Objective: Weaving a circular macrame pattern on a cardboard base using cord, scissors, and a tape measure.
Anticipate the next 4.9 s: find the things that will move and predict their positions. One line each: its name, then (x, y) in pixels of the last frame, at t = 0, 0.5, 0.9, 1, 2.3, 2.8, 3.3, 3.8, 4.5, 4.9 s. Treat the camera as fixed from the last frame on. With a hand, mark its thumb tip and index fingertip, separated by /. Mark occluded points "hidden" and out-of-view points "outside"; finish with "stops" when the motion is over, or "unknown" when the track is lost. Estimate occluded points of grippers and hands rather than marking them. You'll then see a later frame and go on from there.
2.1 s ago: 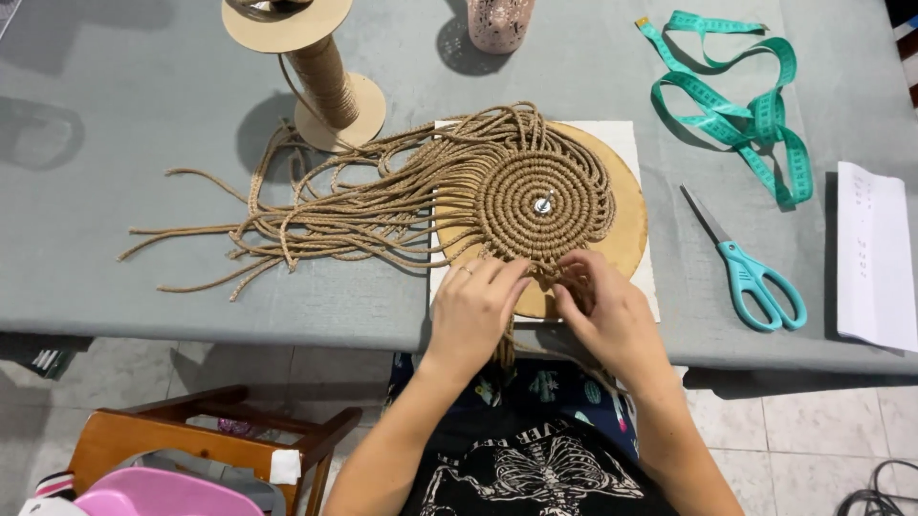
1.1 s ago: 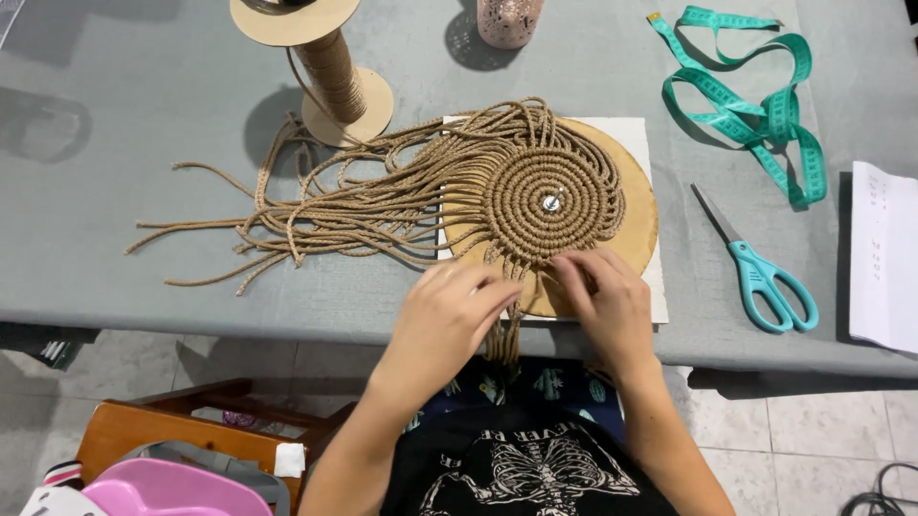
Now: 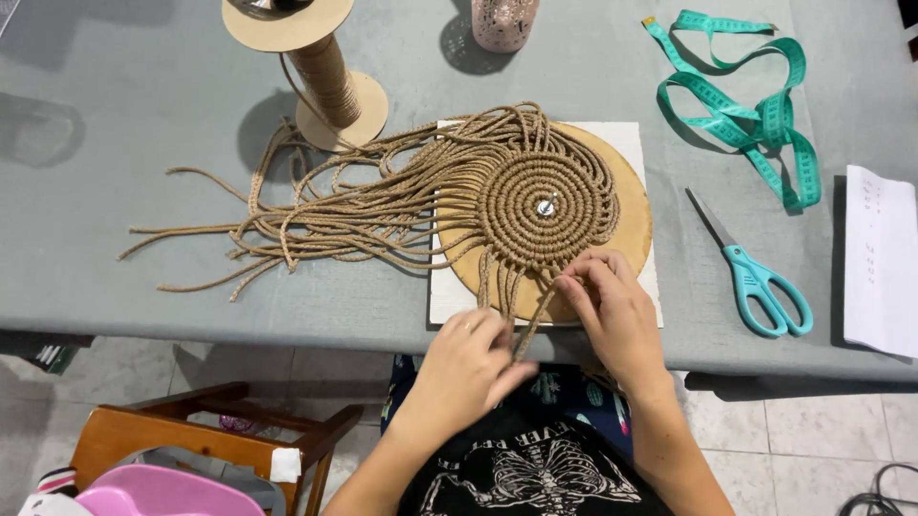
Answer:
left hand: (537, 359)/(504, 352) (511, 281)/(506, 270) (532, 278)/(526, 274) (528, 282)/(523, 280) (546, 270)/(532, 244) (569, 345)/(539, 263) (567, 347)/(537, 264) (532, 322)/(506, 285) (541, 298)/(520, 283) (540, 268)/(535, 257)
right hand: (560, 279)/(565, 277) (566, 275)/(571, 256) (551, 267)/(557, 257) (549, 263)/(557, 255) (570, 273)/(580, 256) (601, 288)/(607, 277) (617, 294)/(620, 288) (593, 288)/(603, 273) (549, 266)/(551, 258) (559, 266)/(567, 265)

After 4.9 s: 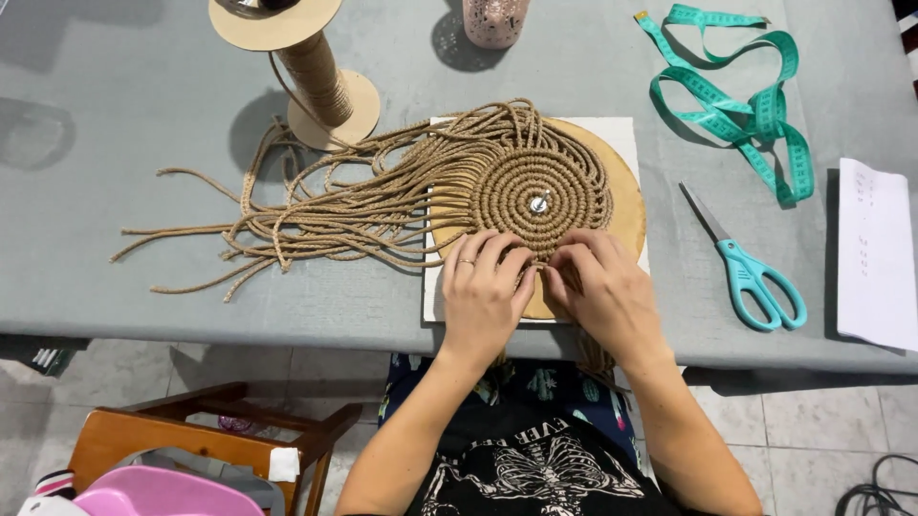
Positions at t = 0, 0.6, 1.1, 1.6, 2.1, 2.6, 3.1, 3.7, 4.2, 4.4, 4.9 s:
cardboard spool of brown cord: (308, 66) (308, 66) (308, 66) (308, 66) (308, 66) (308, 66) (308, 66) (308, 66) (308, 66) (308, 66) (314, 114)
loose length of brown cord: hidden hidden hidden (533, 17) (568, 72) (582, 160) (527, 154) (496, 124) (479, 113) (476, 112) (494, 119)
left hand: (533, 267)/(527, 256) (401, 207)/(395, 196) unknown
right hand: (551, 264)/(560, 263) (580, 270)/(580, 261) (563, 219)/(566, 201) (484, 81)/outside (675, 31)/(655, 94) (671, 50)/(605, 85) (537, 106)/(521, 98) (460, 27)/(462, 14) (454, 17)/(461, 19) (445, 23)/outside outside

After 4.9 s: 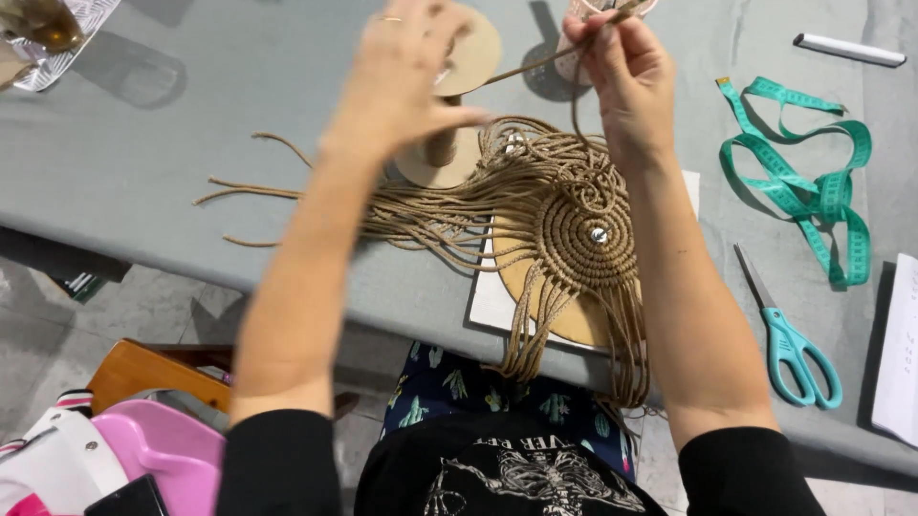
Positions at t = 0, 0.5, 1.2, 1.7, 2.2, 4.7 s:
cardboard spool of brown cord: (438, 107) (449, 80) (451, 63) (430, 46) (412, 54) (459, 48)
loose length of brown cord: (582, 146) (600, 149) (650, 161) (735, 236) (712, 224) (622, 45)
left hand: (497, 126)/(465, 37) (418, 52)/outside (443, 66)/(442, 3) (417, 62)/outside (456, 31)/outside (572, 63)/(568, 102)
right hand: (602, 32)/(587, 23) (624, 38)/(607, 41) (827, 62)/(814, 51) outside (501, 79)/(487, 81) (911, 38)/(912, 36)

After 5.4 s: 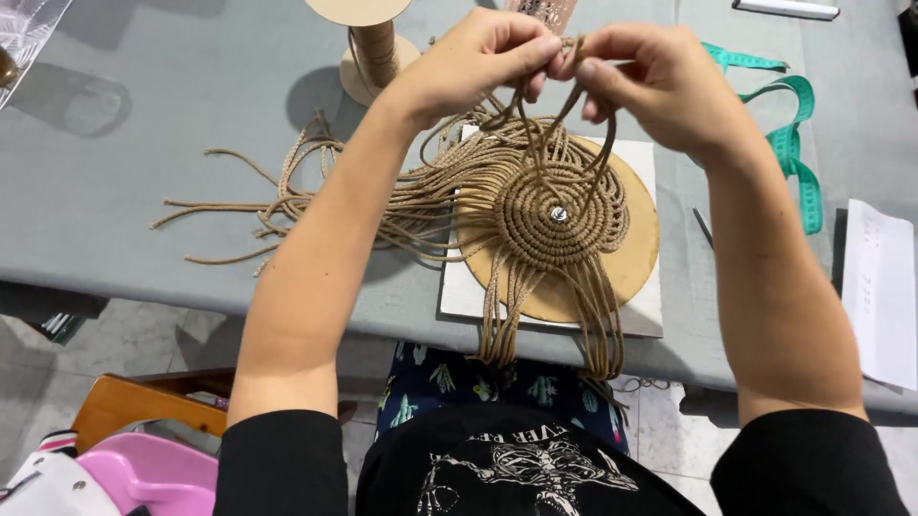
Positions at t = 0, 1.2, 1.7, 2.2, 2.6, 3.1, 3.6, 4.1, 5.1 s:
teal-handled scissors: (704, 229) (704, 229) (704, 229) (704, 229) (704, 229) (742, 289) (669, 232) (542, 149) (760, 219)
loose length of brown cord: (567, 107) (636, 88) (598, 55) (612, 97) (589, 155) (572, 152) (559, 142) (514, 104) (541, 129)
left hand: (560, 48)/(555, 77) (525, 81)/(523, 108) (453, 122)/(456, 151) (482, 134)/(504, 98) (548, 92)/(569, 95) (500, 119)/(542, 76) (475, 127)/(522, 60) (468, 125)/(513, 52) (419, 72)/(452, 14)
right hand: (578, 70)/(562, 71) (715, 16)/(703, 25) outside (709, 18)/(695, 25) (694, 203)/(684, 168) (756, 336)/(763, 284) (656, 264)/(665, 239) (552, 197)/(565, 179) (734, 253)/(765, 244)

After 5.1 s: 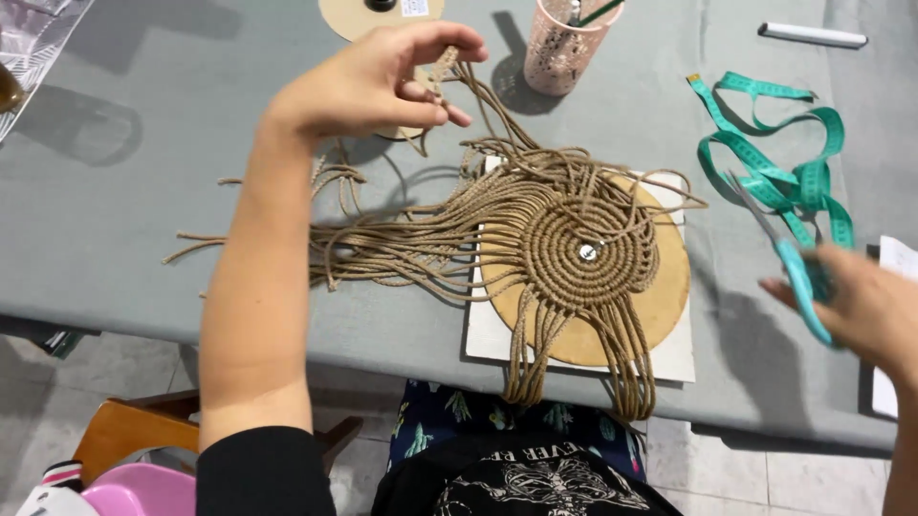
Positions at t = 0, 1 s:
teal-handled scissors: (792, 262) (823, 363)
loose length of brown cord: (574, 175) (660, 212)
left hand: (448, 115)/(485, 58) (615, 129)/(654, 146)
right hand: (759, 290)/(790, 280) (581, 233)/(573, 211)

